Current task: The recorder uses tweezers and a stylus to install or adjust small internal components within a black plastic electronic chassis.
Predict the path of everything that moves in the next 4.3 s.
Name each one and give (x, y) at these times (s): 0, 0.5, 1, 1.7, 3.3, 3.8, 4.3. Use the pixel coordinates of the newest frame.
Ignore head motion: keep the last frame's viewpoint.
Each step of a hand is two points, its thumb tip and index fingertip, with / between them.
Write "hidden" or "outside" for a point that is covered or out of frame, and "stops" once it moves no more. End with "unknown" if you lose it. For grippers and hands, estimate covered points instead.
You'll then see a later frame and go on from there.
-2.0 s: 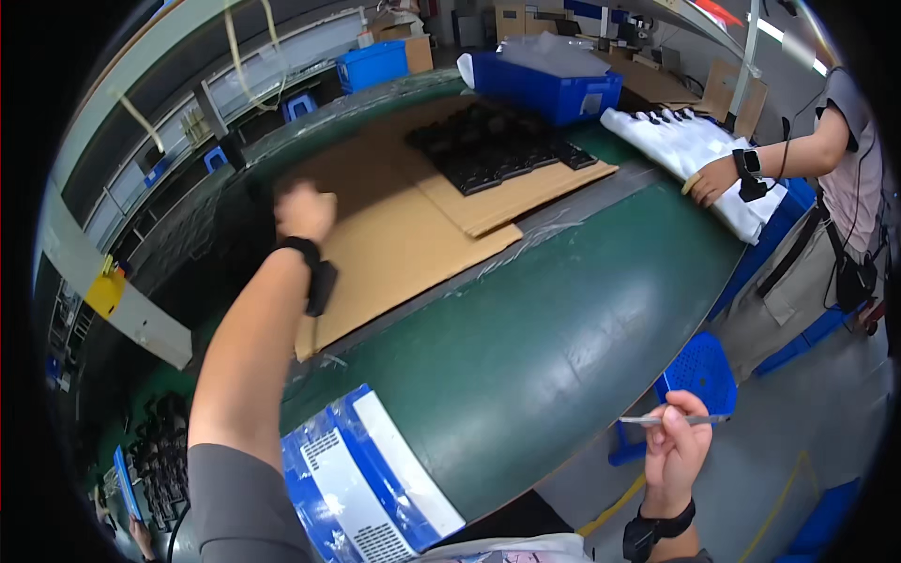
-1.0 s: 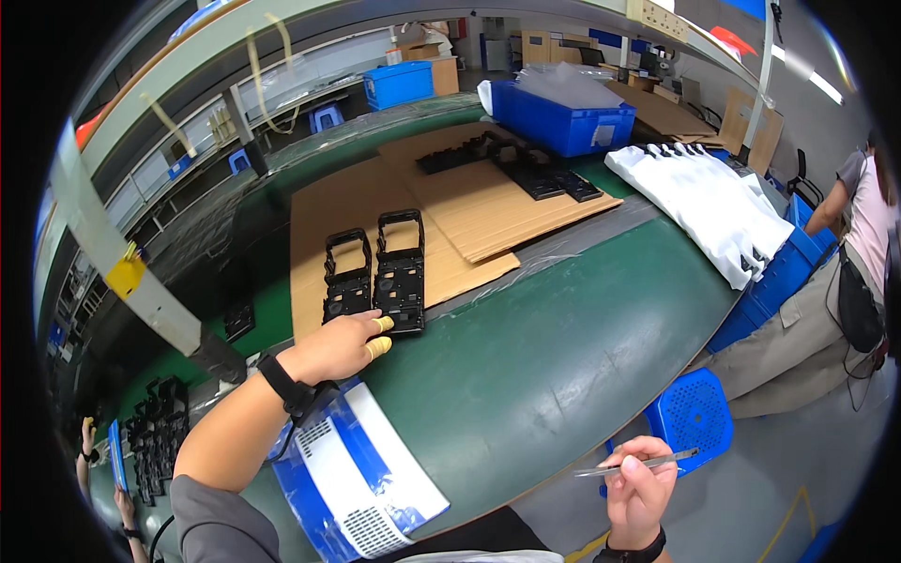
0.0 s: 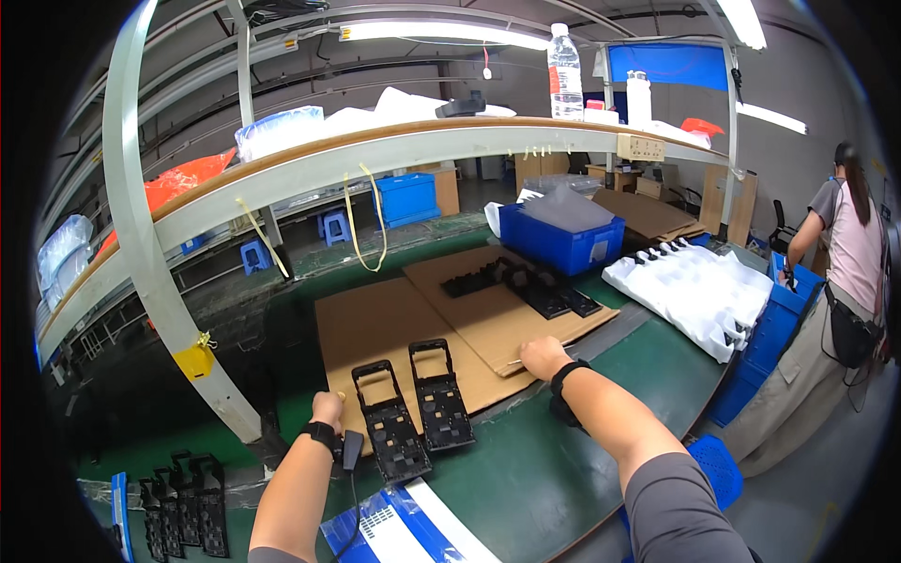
metal tweezers: (542, 355) (547, 347) hidden hidden hidden (469, 268) outside
black plastic chassis: (472, 281) (472, 281) (472, 281) (472, 281) (489, 282) (458, 266) (391, 523)
black plastic chassis: (535, 291) (535, 291) (535, 291) (528, 304) (480, 388) stops
black plastic chassis: (574, 297) (574, 297) (574, 297) (535, 290) (533, 361) stops
left hand: (338, 396)/(339, 397) (351, 400)/(351, 399) (353, 403)/(341, 392) (300, 507)/(300, 495) unknown
right hand: (532, 356)/(531, 356) (550, 346)/(551, 349) (571, 330)/(570, 329) (550, 331)/(555, 325) (474, 290)/(476, 288) (471, 278)/(481, 271) outside

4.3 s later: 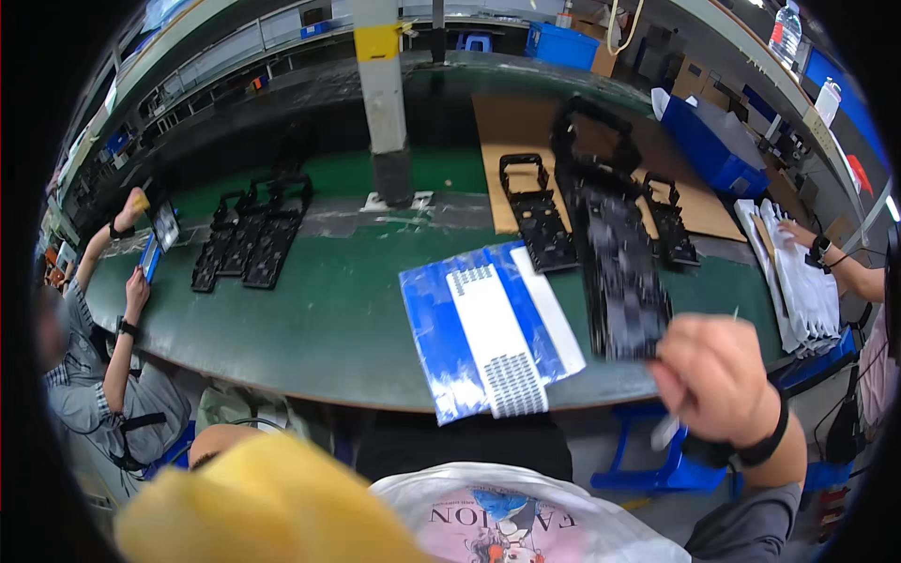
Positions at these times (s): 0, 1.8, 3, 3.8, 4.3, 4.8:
metal tweezers: (697, 387) (513, 266) (508, 291) (524, 253) (510, 264) (525, 248)
black plastic chassis: (612, 239) (397, 200) (437, 246) (388, 194) (383, 199) (402, 226)
left hand: (99, 482)/(304, 210) (344, 238)/(353, 207) (423, 261)/(419, 237) (308, 230)/(331, 194) (307, 229)/(342, 207) (373, 231)/(384, 215)
right hand: (666, 368)/(676, 355) (496, 274)/(498, 264) (495, 299)/(497, 279) (509, 256)/(510, 247) (493, 270)/(494, 263) (514, 258)/(514, 248)

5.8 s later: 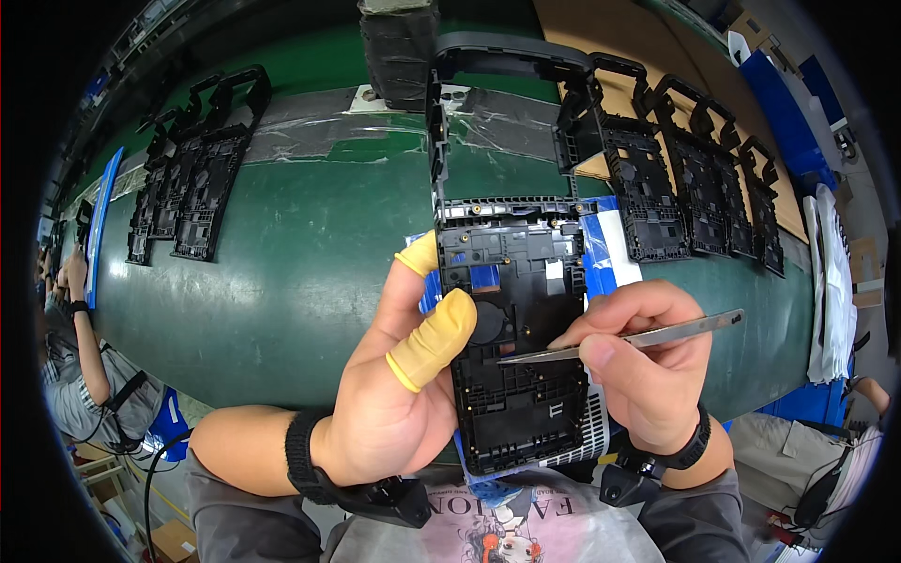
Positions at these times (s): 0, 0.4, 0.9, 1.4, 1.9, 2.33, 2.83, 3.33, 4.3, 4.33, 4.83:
metal tweezers: (622, 342) (621, 340) (625, 339) (705, 277) (764, 221) (754, 230) (629, 231) (611, 240) (642, 333) (641, 333) (648, 331)
black plastic chassis: (514, 270) (515, 269) (517, 268) (411, 295) (344, 107) outside hidden hidden hidden hidden hidden
black plastic chassis: (638, 169) (638, 169) (638, 169) (638, 169) (638, 169) (649, 165) (651, 165) (404, 113) (518, 217) stops
right hand: (588, 351)/(591, 316) (593, 347)/(592, 308) (593, 346)/(590, 307) (704, 274)/(682, 238) (764, 216)/(752, 184) (771, 226)/(748, 197) (580, 236)/(579, 223) (568, 243)/(564, 231) (618, 340)/(616, 305) stops

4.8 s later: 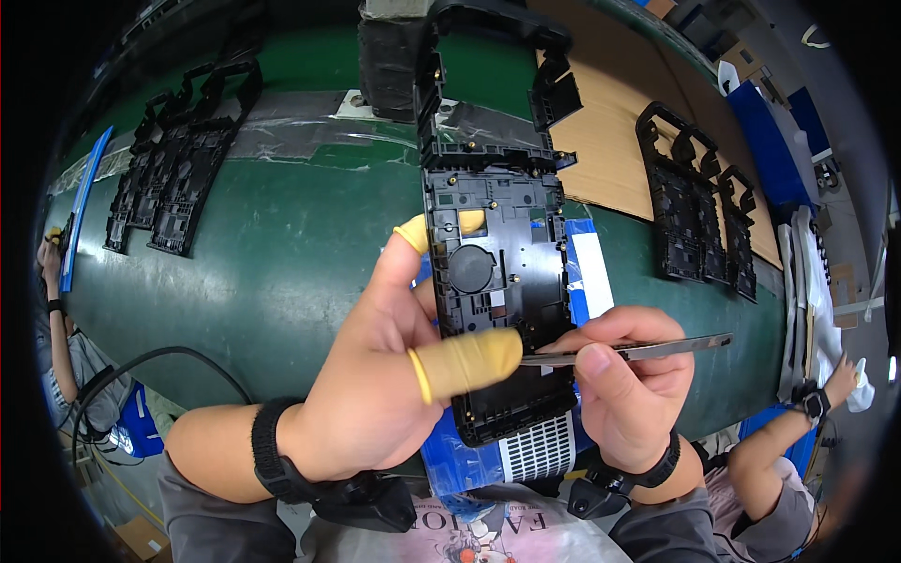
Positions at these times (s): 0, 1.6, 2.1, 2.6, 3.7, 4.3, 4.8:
metal tweezers: (622, 352) (644, 314) (613, 333) (610, 332) (744, 268) (783, 275) (688, 280)
black plastic chassis: (500, 239) (492, 231) (518, 259) (515, 263) (334, 11) (334, 11) hidden
black plastic chassis: (672, 197) (672, 197) (672, 197) (672, 197) (672, 197) (679, 202) (600, 163)
left hand: (512, 338)/(484, 216) (428, 206)/(476, 177) (461, 249)/(507, 222) (456, 250)/(503, 222) (267, 3)/(254, 10) (669, 187)/(640, 177) (596, 45)/(562, 42)
right hand: (587, 363)/(587, 326) (632, 306)/(620, 273) (592, 334)/(587, 293) (587, 334)/(583, 291) (751, 259)/(739, 225) (795, 271)/(791, 244) (656, 285)/(650, 270)

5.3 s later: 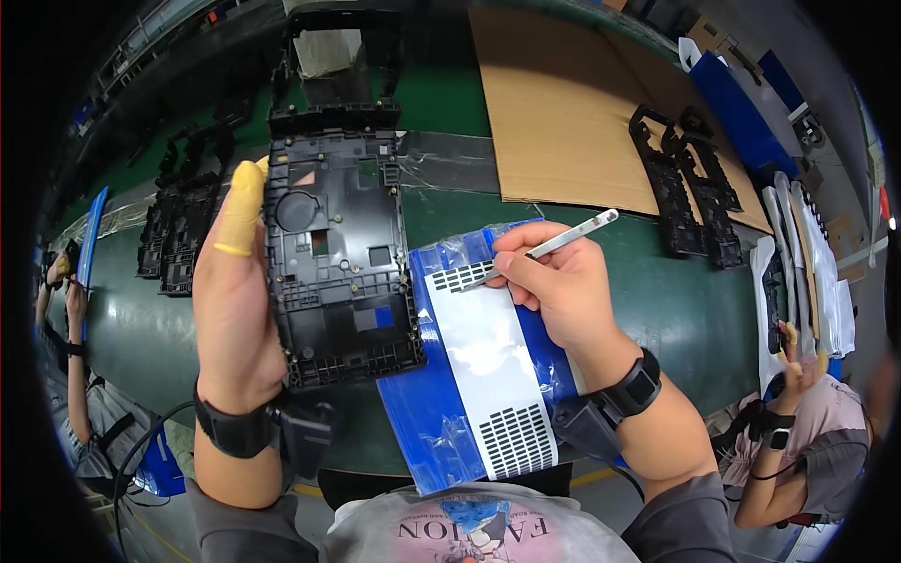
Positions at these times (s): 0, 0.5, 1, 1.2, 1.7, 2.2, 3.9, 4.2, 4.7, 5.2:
metal tweezers: (542, 251) (575, 261) (560, 326) (556, 324) (564, 319) (536, 256) (553, 312) (562, 306) (687, 257) (787, 228)
black plastic chassis: (341, 211) (346, 203) (441, 243) (438, 245) (444, 244) (256, 193) hidden (453, 255) (198, 160) hidden
left hand: (260, 172)/(311, 150) (303, 187)/(317, 145) (389, 241)/(422, 202) (388, 242)/(422, 203) (455, 344)/(416, 209) (171, 251)/(175, 177) unknown
right hand: (503, 260)/(499, 248) (556, 265)/(547, 244) (527, 343)/(520, 303) (524, 338)/(518, 298) (529, 333)/(519, 293) (502, 263)/(498, 247) (524, 316)/(513, 281) (526, 312)/(520, 277) (701, 249)/(686, 217) (807, 248)/(803, 216)

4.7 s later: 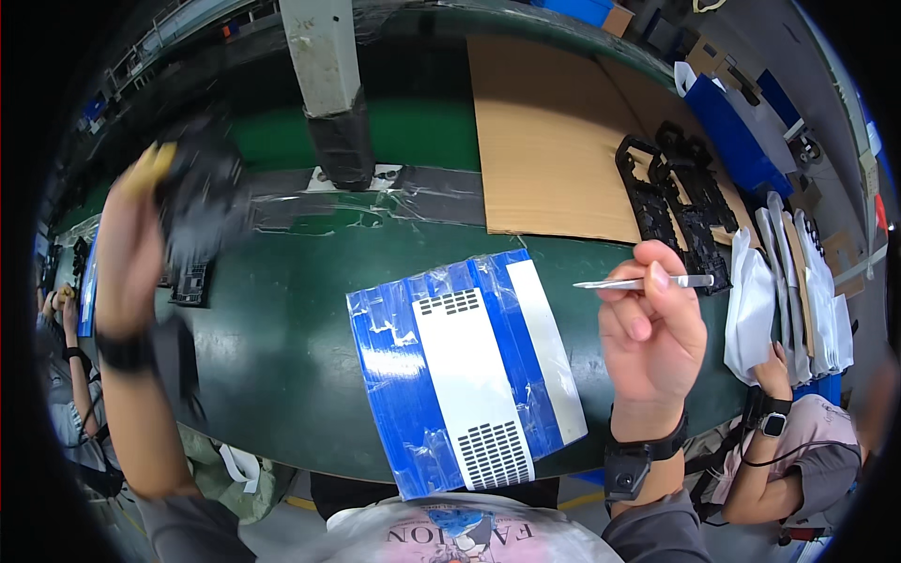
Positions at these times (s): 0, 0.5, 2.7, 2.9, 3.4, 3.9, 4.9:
metal tweezers: (645, 283) (756, 247) (517, 345) (520, 342) (553, 297) (541, 271) (528, 329)
black plastic chassis: (648, 200) (648, 200) (407, 274) (409, 276) (374, 248) (322, 233) (421, 289)
left hand: (166, 150)/(190, 132) (210, 69)/(204, 56) (364, 258)/(409, 235) (366, 257)/(409, 235) (390, 354)/(338, 207) (245, 226)/(297, 189) (382, 278)/(428, 254)
right hand: (658, 274)/(643, 245) (778, 265)/(773, 233) (494, 360)/(482, 324) (493, 356)/(480, 321) (549, 293)/(534, 264) (504, 280)/(497, 266) (502, 334)/(493, 303)

